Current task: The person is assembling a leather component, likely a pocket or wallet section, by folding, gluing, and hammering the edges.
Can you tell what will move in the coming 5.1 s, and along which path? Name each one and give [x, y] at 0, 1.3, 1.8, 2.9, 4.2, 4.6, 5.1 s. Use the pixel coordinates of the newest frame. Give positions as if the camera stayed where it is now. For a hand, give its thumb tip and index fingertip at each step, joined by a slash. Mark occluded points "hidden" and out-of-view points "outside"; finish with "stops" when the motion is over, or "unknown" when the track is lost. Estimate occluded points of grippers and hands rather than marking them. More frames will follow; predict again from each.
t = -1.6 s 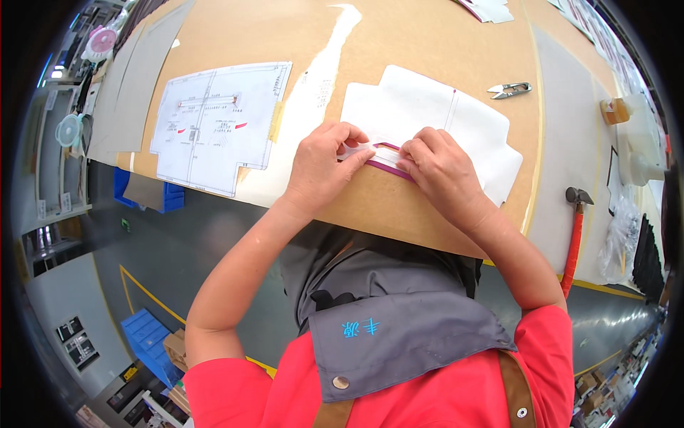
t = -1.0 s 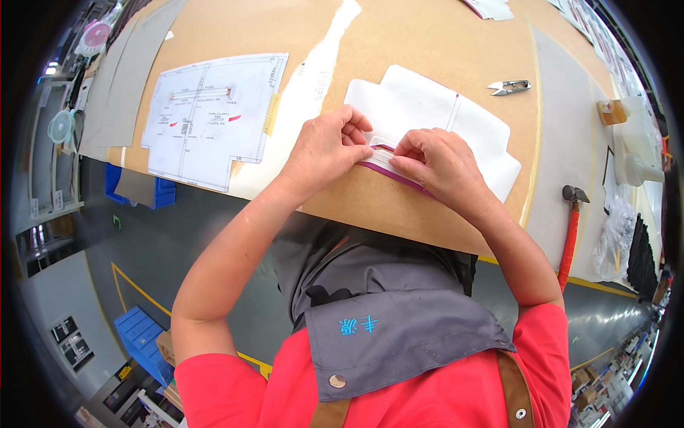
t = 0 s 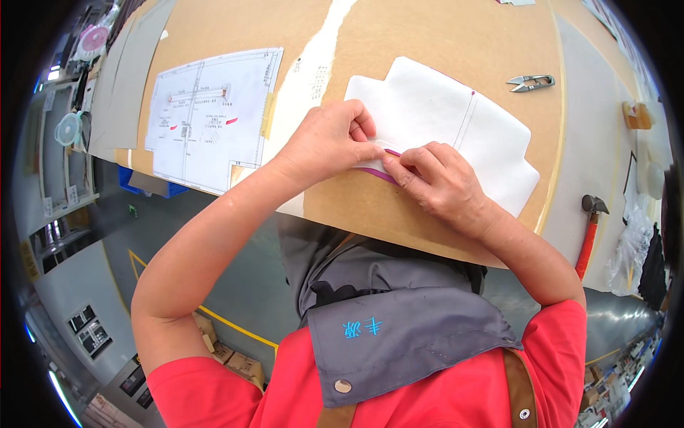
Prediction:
white leather panel with magenta-edged slot: [449, 131] [446, 132] [441, 130] [437, 136] [435, 139] stops
left hand: [378, 151]/[363, 140] [357, 142]/[357, 129] [360, 174]/[380, 151] [371, 193]/[392, 165] [378, 203]/[404, 176] [384, 210]/[409, 178] [381, 211]/[408, 183]
right hand: [410, 179]/[391, 157] [405, 173]/[389, 156] [409, 169]/[396, 156] [432, 191]/[411, 170] [439, 203]/[418, 180] [438, 197]/[432, 182] [445, 211]/[426, 188]

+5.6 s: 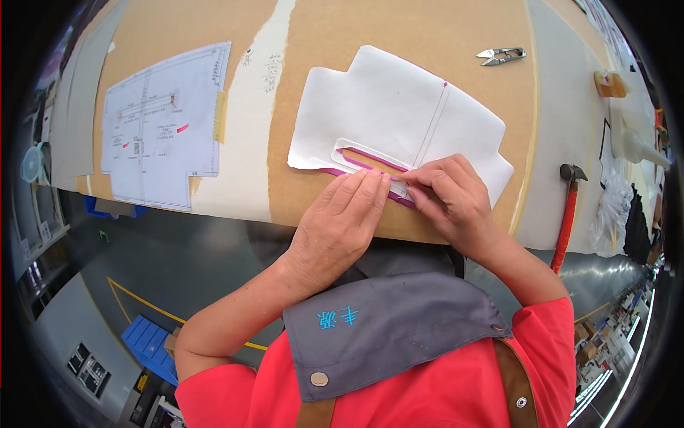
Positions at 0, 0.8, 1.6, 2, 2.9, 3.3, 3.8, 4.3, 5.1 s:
left hand: [363, 213]/[387, 175] [362, 213]/[389, 179] [360, 215]/[393, 188] unknown
right hand: [415, 191]/[410, 176] [429, 205]/[409, 185] [428, 208]/[405, 188] [431, 216]/[414, 189] [427, 219]/[410, 188] [426, 217]/[409, 190] [424, 217]/[408, 189] [427, 214]/[416, 195] [426, 214]/[414, 194]

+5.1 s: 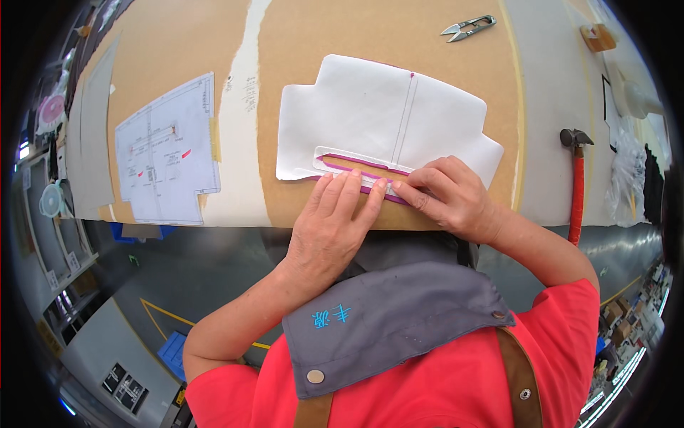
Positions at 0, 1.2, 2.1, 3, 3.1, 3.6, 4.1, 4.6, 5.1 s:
red-handled hammer: [577, 184] [577, 184] [577, 184] [577, 184] [577, 184] [577, 184] [575, 187] [507, 231] [472, 174]
left hand: [349, 213]/[384, 178] [364, 216]/[390, 182] [384, 220]/[404, 187] [401, 225]/[422, 193] [399, 226]/[423, 194] [411, 217]/[434, 186] [356, 193]/[371, 169] [367, 187]/[373, 169] [365, 189]/[378, 173]
right hand: [420, 203]/[403, 184] [428, 200]/[414, 179] [441, 203]/[422, 189] [456, 210]/[441, 199] [457, 214]/[441, 199] [481, 191]/[469, 173] [566, 181]/[573, 178] [473, 213]/[467, 181] [473, 177]/[453, 146]

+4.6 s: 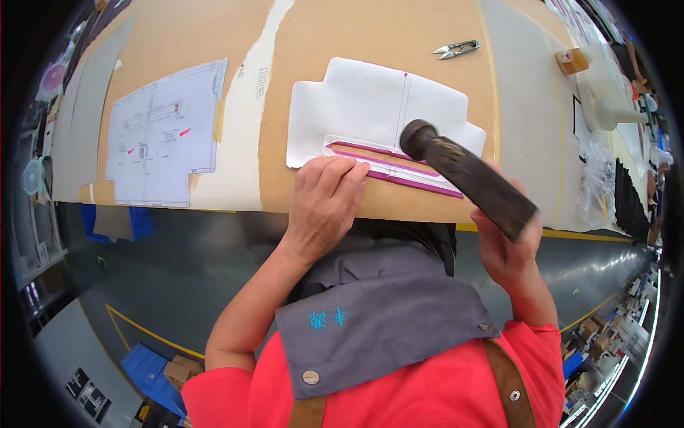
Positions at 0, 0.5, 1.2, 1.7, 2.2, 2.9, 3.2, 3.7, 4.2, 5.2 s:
red-handled hammer: [494, 203] [455, 169] [468, 179] [491, 188] [452, 181] [533, 154] stops
left hand: [358, 183]/[366, 165] [355, 185]/[370, 168] [353, 183]/[370, 167] [352, 186]/[369, 169] [350, 183]/[362, 169] [357, 155]/[366, 140] [389, 152]/[394, 147] [387, 150]/[390, 145] [382, 149]/[379, 145] [386, 146]/[381, 139]
right hand: [459, 201]/[457, 161] [455, 177]/[440, 145] [465, 178]/[446, 144] [465, 193]/[467, 155] [450, 187]/[424, 148] [522, 146]/[526, 122] [529, 147]/[533, 132] stops

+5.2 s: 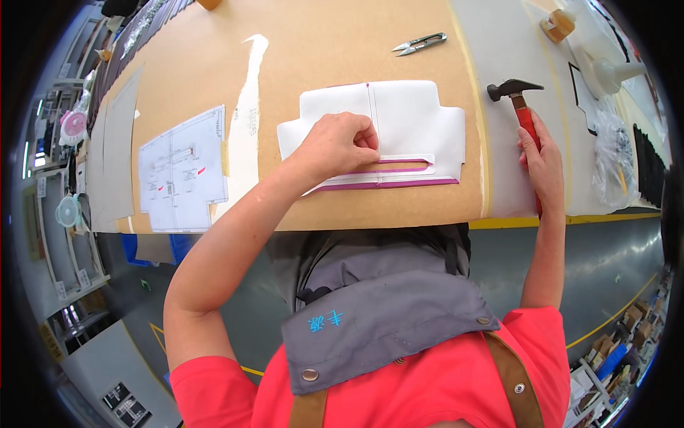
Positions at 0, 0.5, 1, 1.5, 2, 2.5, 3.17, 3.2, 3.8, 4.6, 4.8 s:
white leather panel with magenta-edged slot: [378, 131] [372, 130] [344, 133] [358, 133] [357, 135] [358, 147] [365, 162] [365, 163] stops
left hand: [370, 157]/[367, 152] [352, 134]/[338, 93] [341, 174]/[358, 173] [343, 122]/[353, 103] [343, 132]/[358, 110] [341, 133]/[348, 110] [353, 139]/[357, 136] [352, 138]/[356, 137] [349, 151]/[354, 149] stops
right hand: [522, 129]/[525, 107] [527, 122]/[528, 113] [402, 140]/[394, 122] [387, 137]/[373, 113] [390, 142]/[372, 116] [401, 148]/[382, 130] [377, 144]/[380, 138] [377, 144]/[381, 138] [372, 150]/[375, 146] [371, 142]/[372, 142] [370, 143]/[371, 143]

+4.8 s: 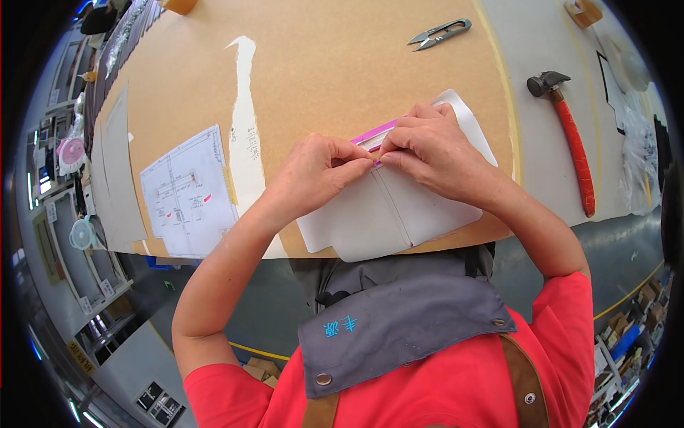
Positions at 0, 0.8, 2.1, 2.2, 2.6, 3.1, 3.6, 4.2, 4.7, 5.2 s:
red-handled hammer: [575, 140] [575, 140] [575, 140] [575, 140] [575, 140] [575, 140] [575, 140] [575, 140] [568, 138] [462, 187]
left hand: [366, 163]/[367, 163] [372, 176]/[373, 167] [362, 198]/[373, 168] [362, 199]/[374, 169] [363, 200]/[376, 168] [362, 203]/[376, 173] [361, 221]/[366, 191] [355, 217]/[353, 195] [352, 211]/[346, 186] [346, 209]/[342, 194]
right hand: [390, 158]/[391, 157] [391, 170]/[393, 164] [422, 195]/[390, 167] [421, 193]/[389, 167] [422, 188]/[389, 163] [422, 196]/[390, 166] [423, 193]/[389, 166] [478, 135]/[471, 110] [549, 124]/[556, 112] [441, 183]/[397, 154]

